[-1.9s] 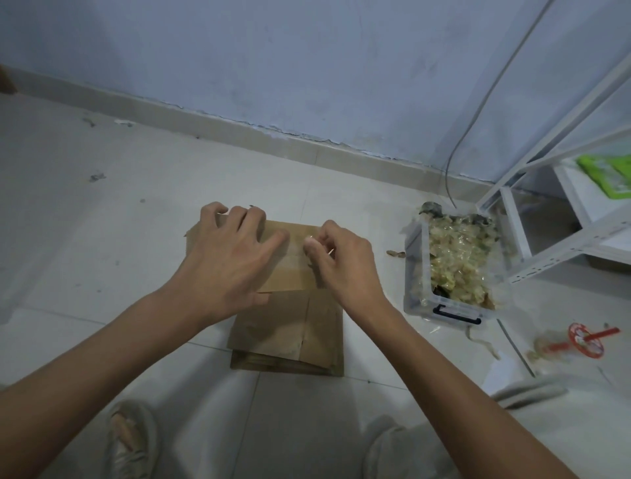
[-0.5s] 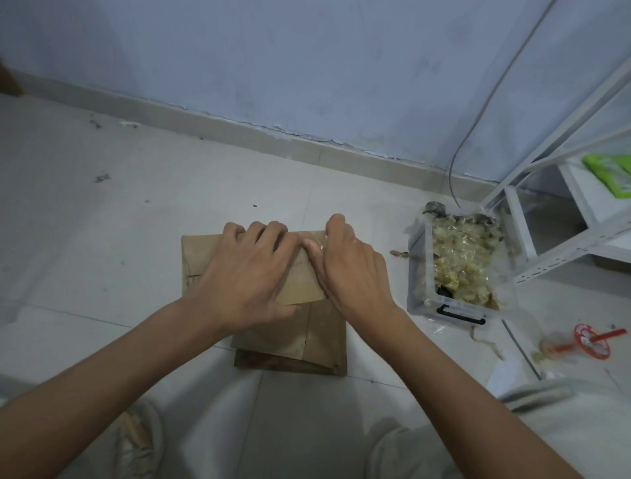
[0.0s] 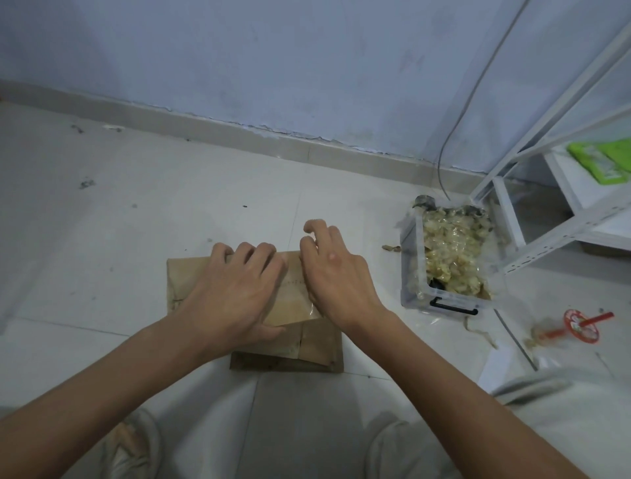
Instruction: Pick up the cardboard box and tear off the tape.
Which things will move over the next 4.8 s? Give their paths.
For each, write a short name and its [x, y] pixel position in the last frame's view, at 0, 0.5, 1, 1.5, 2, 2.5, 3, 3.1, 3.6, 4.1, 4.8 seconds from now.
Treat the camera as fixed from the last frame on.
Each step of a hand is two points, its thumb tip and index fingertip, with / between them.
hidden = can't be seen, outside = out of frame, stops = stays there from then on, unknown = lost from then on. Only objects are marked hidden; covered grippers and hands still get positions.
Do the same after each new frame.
small brown cardboard box: [246, 291] [248, 301] [250, 280] [255, 359] [270, 368] [257, 346] [194, 295] [187, 289] [183, 279] [181, 282] [212, 276]
strip of clear packing tape: hidden hidden hidden [262, 362] [262, 362] [262, 362] [248, 287] [253, 289] [258, 294] [254, 289] [265, 273]
left hand: [288, 327]/[267, 274] [284, 334]/[265, 275] [297, 325]/[277, 258] [303, 294]/[295, 266] [291, 288]/[285, 288] [296, 297]/[268, 242] [272, 286]/[242, 213] [269, 289]/[240, 213] [268, 293]/[244, 220] [267, 292]/[243, 220] [257, 302]/[242, 213]
right hand: [324, 273]/[315, 260] [314, 254]/[318, 266] [301, 247]/[314, 250] [296, 260]/[302, 267] [299, 253]/[306, 267] [300, 250]/[294, 258] [273, 263]/[278, 264] [277, 268]/[285, 270] [281, 271]/[288, 277] [272, 268]/[282, 279] [276, 264]/[283, 257]

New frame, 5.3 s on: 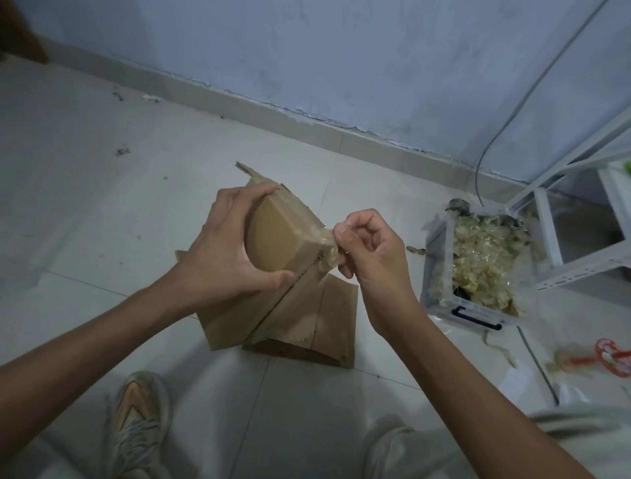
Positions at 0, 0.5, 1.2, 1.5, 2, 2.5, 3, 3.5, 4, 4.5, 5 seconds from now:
small brown cardboard box: [261, 265] [253, 295] [244, 270] [242, 265] [279, 290] [275, 267] [280, 294] [278, 280] [265, 277] [274, 285] [357, 271]
strip of clear packing tape: [327, 247] [326, 252] [318, 253] [313, 256] [335, 244] [325, 237] [345, 238] [333, 228] [313, 231] [336, 226] [481, 236]
left hand: [293, 277]/[277, 185] [285, 269]/[277, 198] [285, 292]/[277, 199] [283, 294]/[278, 200] [297, 257]/[275, 202] [309, 272]/[296, 224] [314, 269]/[310, 229] [306, 263]/[298, 218] [297, 259]/[287, 215] [299, 265]/[292, 220] [411, 255]/[401, 217]
right hand: [338, 229]/[343, 233] [330, 240]/[331, 246] [318, 250]/[329, 258] [314, 253]/[311, 251] [343, 226]/[337, 231] [341, 221]/[332, 226] [357, 223]/[354, 226] [339, 220]/[347, 228] [312, 233]/[319, 237] [329, 226]/[322, 215] [448, 227]/[442, 239]

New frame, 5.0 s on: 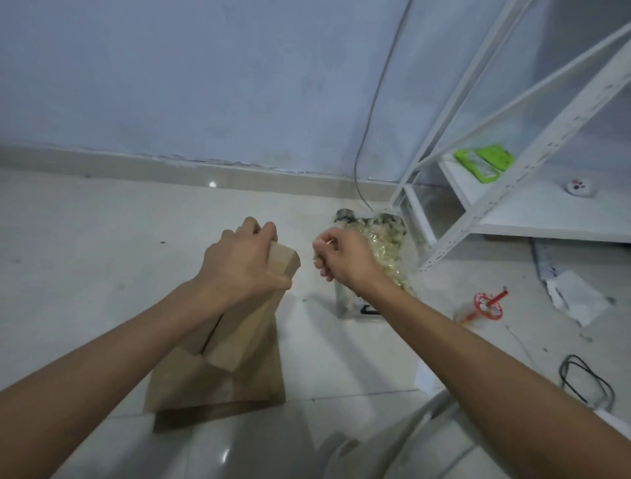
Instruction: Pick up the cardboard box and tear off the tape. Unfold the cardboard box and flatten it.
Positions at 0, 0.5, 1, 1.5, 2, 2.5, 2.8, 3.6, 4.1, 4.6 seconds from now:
small brown cardboard box: [242, 308] [326, 289] [305, 295] [199, 349] [182, 385] [196, 355] [187, 354] [180, 349] [197, 353] [211, 375]
left hand: [289, 278]/[274, 244] [364, 274]/[350, 247] [340, 272]/[315, 249] [172, 296]/[175, 321] [152, 323]/[147, 353] [177, 361]/[133, 346] [177, 357]/[128, 361] [125, 359]/[133, 376] [143, 389]/[135, 357] [172, 375]/[159, 373]
right hand: [319, 243]/[317, 254] [405, 271]/[395, 264] [352, 257]/[348, 271] [202, 325]/[248, 279] [207, 343]/[216, 302] [263, 314]/[260, 319] [251, 323]/[254, 340] [270, 320]/[246, 313] [248, 333]/[255, 316] [252, 356]/[261, 349]

